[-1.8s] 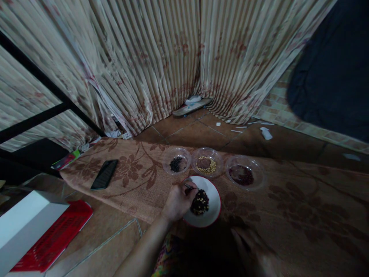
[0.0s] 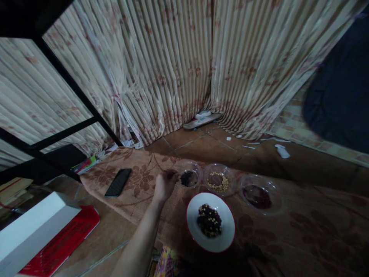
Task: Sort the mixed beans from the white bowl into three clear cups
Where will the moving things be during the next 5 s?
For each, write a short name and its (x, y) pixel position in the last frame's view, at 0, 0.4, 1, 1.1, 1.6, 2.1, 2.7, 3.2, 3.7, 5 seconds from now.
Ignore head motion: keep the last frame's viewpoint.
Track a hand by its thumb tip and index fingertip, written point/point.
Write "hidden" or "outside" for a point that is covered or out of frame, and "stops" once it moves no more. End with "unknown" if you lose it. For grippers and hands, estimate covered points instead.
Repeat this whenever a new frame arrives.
pair of metal chopsticks: (174, 175) (192, 198) (200, 205) (200, 205) (201, 205) (201, 206) (201, 205) (181, 183) (176, 184) (199, 205)
left hand: (179, 173)/(178, 175) (198, 200)/(197, 199) (206, 210)/(207, 207) (206, 209)/(207, 207) (206, 208)/(207, 209) (206, 209)/(207, 208) (207, 209)/(207, 208) (189, 185)/(188, 186) (186, 187)/(184, 187) (205, 209)/(206, 207)

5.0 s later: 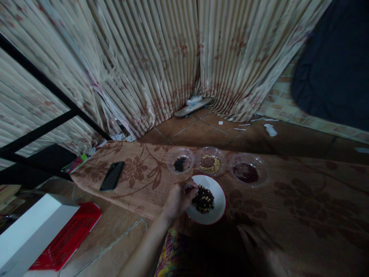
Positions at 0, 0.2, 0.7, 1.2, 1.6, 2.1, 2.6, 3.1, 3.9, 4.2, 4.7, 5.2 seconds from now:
pair of metal chopsticks: (191, 187) (193, 187) (194, 188) (194, 187) (192, 188) (169, 164) (171, 176) (188, 186) (189, 186) (189, 185) (171, 170) (171, 172)
left hand: (198, 190)/(198, 188) (198, 190)/(199, 188) (199, 190)/(201, 188) (199, 190)/(201, 189) (198, 190)/(200, 190) (178, 166)/(177, 166) (181, 177)/(179, 175) (195, 189)/(196, 188) (195, 188)/(196, 188) (195, 188)/(195, 188) (182, 171)/(180, 172) (181, 173)/(178, 174)

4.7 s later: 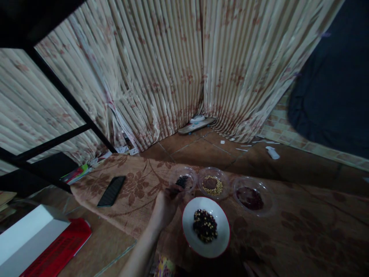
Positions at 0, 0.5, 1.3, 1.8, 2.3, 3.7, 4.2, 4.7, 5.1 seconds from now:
pair of metal chopsticks: (174, 190) (174, 192) (189, 208) (189, 208) (189, 208) (200, 217) outside outside (236, 237)
left hand: (185, 192)/(183, 193) (184, 194)/(181, 194) (197, 213)/(196, 214) (197, 213)/(197, 212) (197, 212)/(197, 213) (205, 232)/(205, 240) outside (193, 266)/outside (161, 207)/(163, 216)

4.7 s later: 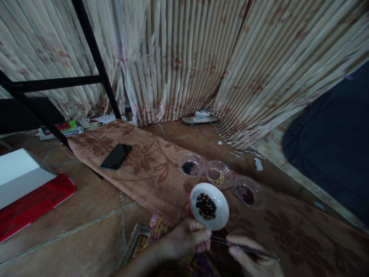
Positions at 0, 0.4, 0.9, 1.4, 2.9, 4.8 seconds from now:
pair of metal chopsticks: (242, 248) (234, 218) (233, 220) (232, 220) (263, 223) (264, 223)
left hand: (211, 230)/(205, 249) (170, 182)/(169, 190) (173, 187)/(170, 192) stops
right hand: (230, 242)/(228, 235) (227, 215)/(227, 212) (225, 216)/(226, 213) (224, 215)/(224, 213) (247, 214)/(247, 212) (249, 212)/(248, 212)

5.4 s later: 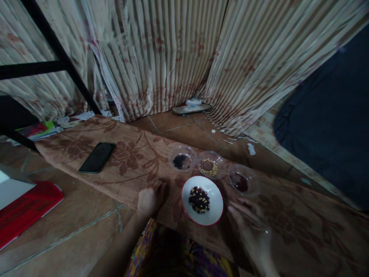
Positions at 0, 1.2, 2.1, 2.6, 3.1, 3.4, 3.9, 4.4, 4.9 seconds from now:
pair of metal chopsticks: (246, 215) (229, 211) (229, 211) (229, 211) (278, 200) (264, 215) (229, 216) (229, 215) (227, 214)
right hand: (232, 208)/(231, 205) (221, 207)/(219, 206) (220, 207)/(219, 205) (220, 208)/(219, 206) (264, 194)/(262, 192) (246, 204)/(245, 203) (220, 213)/(219, 211) stops

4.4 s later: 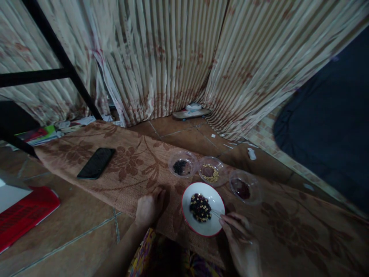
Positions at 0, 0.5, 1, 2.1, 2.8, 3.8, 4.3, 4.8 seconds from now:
pair of metal chopsticks: (231, 225) (230, 224) (228, 225) (281, 220) (233, 226) (231, 226) (250, 212) (242, 198)
right hand: (222, 223)/(221, 220) (222, 222)/(220, 220) (220, 223)/(218, 219) (258, 206)/(257, 205) (223, 222)/(221, 221) (221, 222)/(219, 221) (233, 206)/(232, 203) (231, 192)/(230, 191)

